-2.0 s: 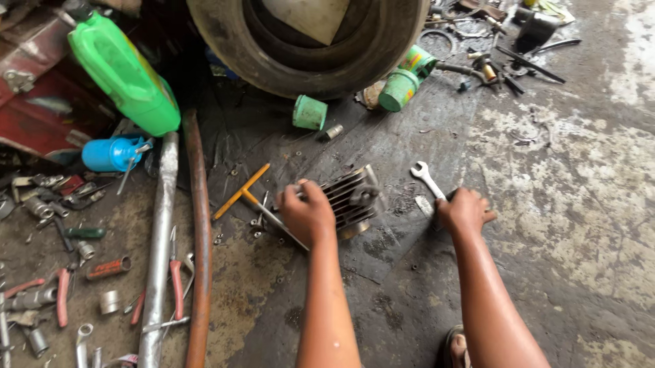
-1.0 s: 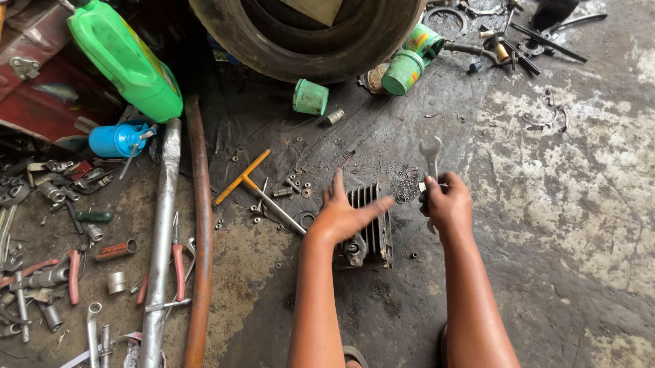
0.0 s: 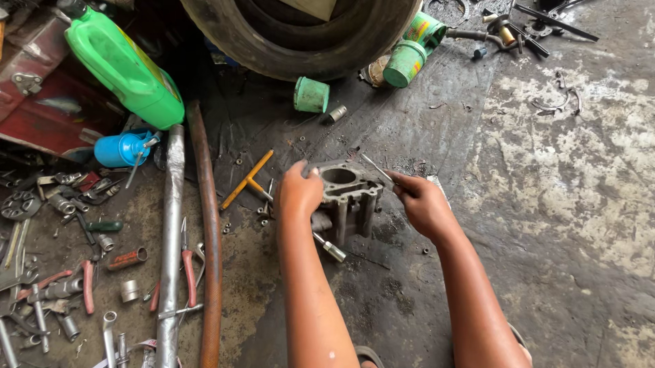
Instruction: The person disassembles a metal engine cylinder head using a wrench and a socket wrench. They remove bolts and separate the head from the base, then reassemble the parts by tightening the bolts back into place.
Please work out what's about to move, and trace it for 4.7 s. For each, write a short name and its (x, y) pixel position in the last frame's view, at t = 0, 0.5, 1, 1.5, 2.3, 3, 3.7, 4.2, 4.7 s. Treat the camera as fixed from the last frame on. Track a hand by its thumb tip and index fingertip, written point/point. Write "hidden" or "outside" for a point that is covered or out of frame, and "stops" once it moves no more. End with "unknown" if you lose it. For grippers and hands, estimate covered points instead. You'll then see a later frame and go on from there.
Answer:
finned metal engine cylinder block: (343, 196) (333, 198) (313, 198) (345, 189) (343, 174) stops
silver open-end wrench: (395, 182) (406, 196) (365, 173) (395, 166) (412, 167) (406, 189) (409, 178) (411, 188) (415, 197)
left hand: (315, 172)/(301, 160) (302, 172)/(290, 170) (279, 201)/(289, 207) (329, 190)/(296, 167) (329, 166)/(308, 144) stops
right hand: (397, 192)/(389, 177) (397, 203)/(400, 197) (356, 165)/(362, 160) (389, 158)/(386, 171) (407, 153)/(401, 161) (396, 183)/(401, 189) (406, 170)/(404, 174) (397, 183)/(403, 189) (390, 191)/(404, 209)

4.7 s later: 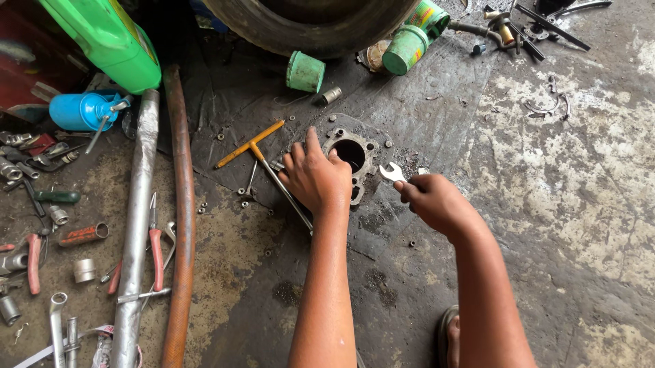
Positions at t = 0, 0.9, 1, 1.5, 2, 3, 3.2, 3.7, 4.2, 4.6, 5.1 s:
finned metal engine cylinder block: (349, 160) (351, 161) (351, 162) (351, 163) (351, 162) (335, 164) (340, 165) stops
silver open-end wrench: (420, 191) (410, 177) (411, 176) (414, 187) (426, 191) (415, 191) (419, 189) (420, 194) (429, 191) (422, 192) (418, 186)
left hand: (331, 155)/(309, 131) (332, 155)/(309, 130) (331, 157)/(309, 132) (332, 156)/(308, 132) (332, 156)/(310, 131) (317, 165)/(287, 162) (322, 165)/(289, 161) (324, 164)/(295, 157) stops
right hand: (395, 184)/(405, 203) (400, 155)/(396, 195) (397, 150)/(403, 193) (397, 164)/(409, 204) (396, 163)/(407, 181) (393, 180)/(400, 183) (392, 169)/(399, 179) (392, 170)/(401, 180) (408, 175)/(408, 180) (399, 181)/(400, 191) (394, 172)/(402, 172)

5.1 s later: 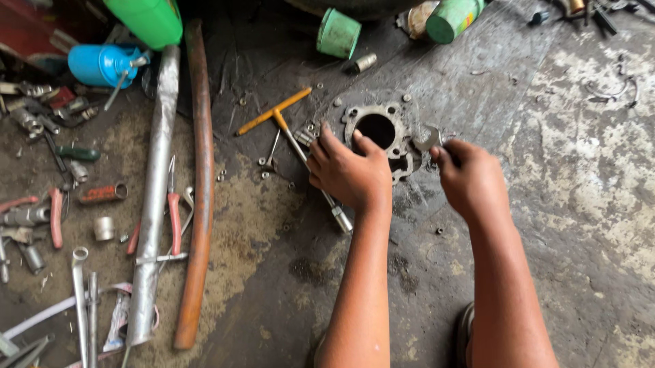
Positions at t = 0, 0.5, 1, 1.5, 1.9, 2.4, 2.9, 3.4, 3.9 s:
silver open-end wrench: (458, 166) (457, 164) (449, 159) (444, 158) (449, 162) (449, 153) (448, 152) (448, 164) (456, 169)
right hand: (433, 148)/(441, 149) (427, 153)/(437, 152) (425, 152)/(433, 155) (420, 146)/(428, 149) (423, 152)/(429, 160) (428, 130)/(439, 138) (425, 139)/(437, 140) (422, 151)/(430, 162) (424, 156)/(433, 164)

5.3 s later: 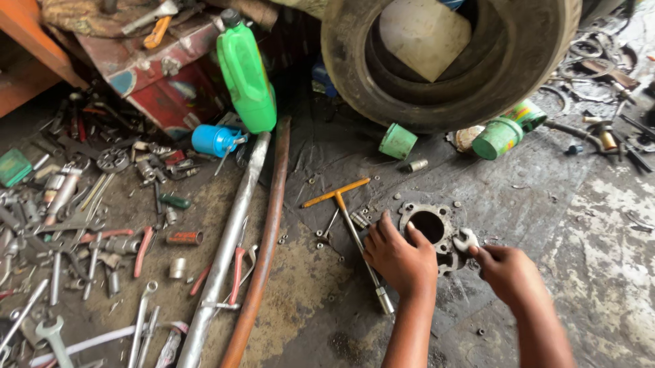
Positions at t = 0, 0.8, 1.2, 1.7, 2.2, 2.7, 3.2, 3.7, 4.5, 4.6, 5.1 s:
silver open-end wrench: (496, 266) (492, 265) (489, 264) (496, 269) (502, 287) (479, 277) (485, 274) (478, 285) (484, 285) (476, 278) (477, 280)
left hand: (408, 226)/(385, 213) (410, 226)/(378, 210) (409, 220)/(387, 220) (403, 233)/(375, 243) (404, 234)/(371, 246) (404, 233)/(372, 243) stops
right hand: (472, 251)/(477, 259) (467, 244)/(478, 253) (469, 245)/(478, 251) (476, 237)/(488, 242) (486, 249)/(498, 253) (467, 250)/(469, 255) (476, 247)/(486, 259) (465, 249)/(475, 262) (469, 249)/(484, 259) (466, 241)/(481, 248) (465, 248)/(473, 247)

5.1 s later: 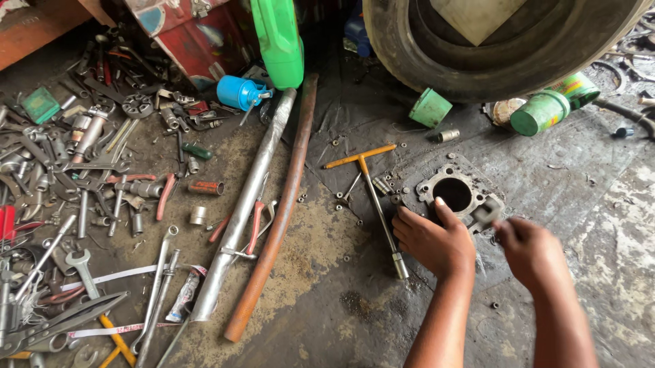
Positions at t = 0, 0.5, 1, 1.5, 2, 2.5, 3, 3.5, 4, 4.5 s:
silver open-end wrench: (520, 242) (516, 253) (584, 247) (579, 266) stops
small flat metal scraper blade: hidden hidden (530, 250) (530, 250) (527, 243) (538, 234) (522, 221) (521, 205) (518, 197) (512, 194)
left hand: (437, 199)/(401, 206) (435, 199)/(399, 206) (432, 202)/(389, 201) (401, 191)/(389, 183) (420, 178)/(392, 184) (463, 241)/(409, 170) (465, 267)/(431, 171) (481, 248)/(441, 168) (479, 244)/(438, 163) (477, 244)/(434, 161)
right hand: (495, 221)/(503, 222) (488, 233)/(494, 244) (569, 214)/(570, 220) (551, 243)/(567, 231) (520, 260)/(543, 262) (545, 247)/(549, 245) (515, 226)/(519, 232) (518, 206)/(526, 213) (516, 200)/(522, 209) (512, 196)/(519, 214)

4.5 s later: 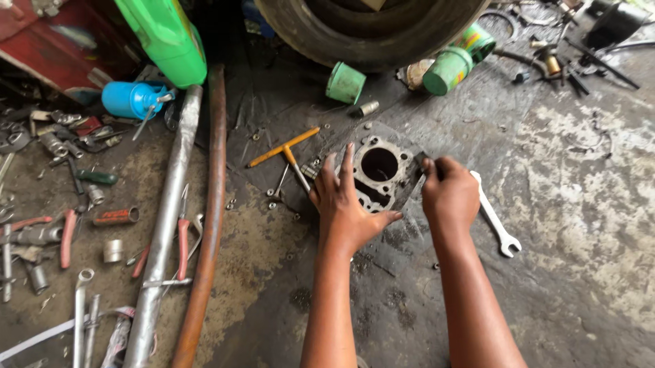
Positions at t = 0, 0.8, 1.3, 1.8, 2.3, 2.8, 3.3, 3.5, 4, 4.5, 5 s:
finned metal engine cylinder block: (377, 172) (383, 172) (380, 170) (381, 167) (386, 169) (379, 157) (379, 140) (379, 149) (377, 150) (384, 141) (379, 159)
small flat metal scraper blade: (424, 162) (421, 173) (433, 159) (431, 158) (428, 162) (424, 142) (421, 128) (418, 155) (441, 156) (433, 145) (441, 138)
left hand: (401, 217)/(346, 143) (408, 215)/(350, 144) (407, 214)/(349, 141) (408, 216)/(352, 143) (408, 202)/(346, 137) (392, 184)/(342, 128) (394, 173)/(338, 109) (393, 196)/(351, 116) (401, 190)/(340, 122) (407, 183)/(334, 123) (373, 178)/(335, 140)
right hand: (427, 162)/(435, 177) (425, 170)/(431, 179) (442, 161)/(444, 175) (435, 159)/(440, 170) (430, 159)/(436, 171) (421, 146)/(426, 159) (413, 141)/(422, 156) (413, 162)/(425, 170) (442, 170)/(447, 176) (444, 156)/(436, 152) (445, 140)/(450, 144)

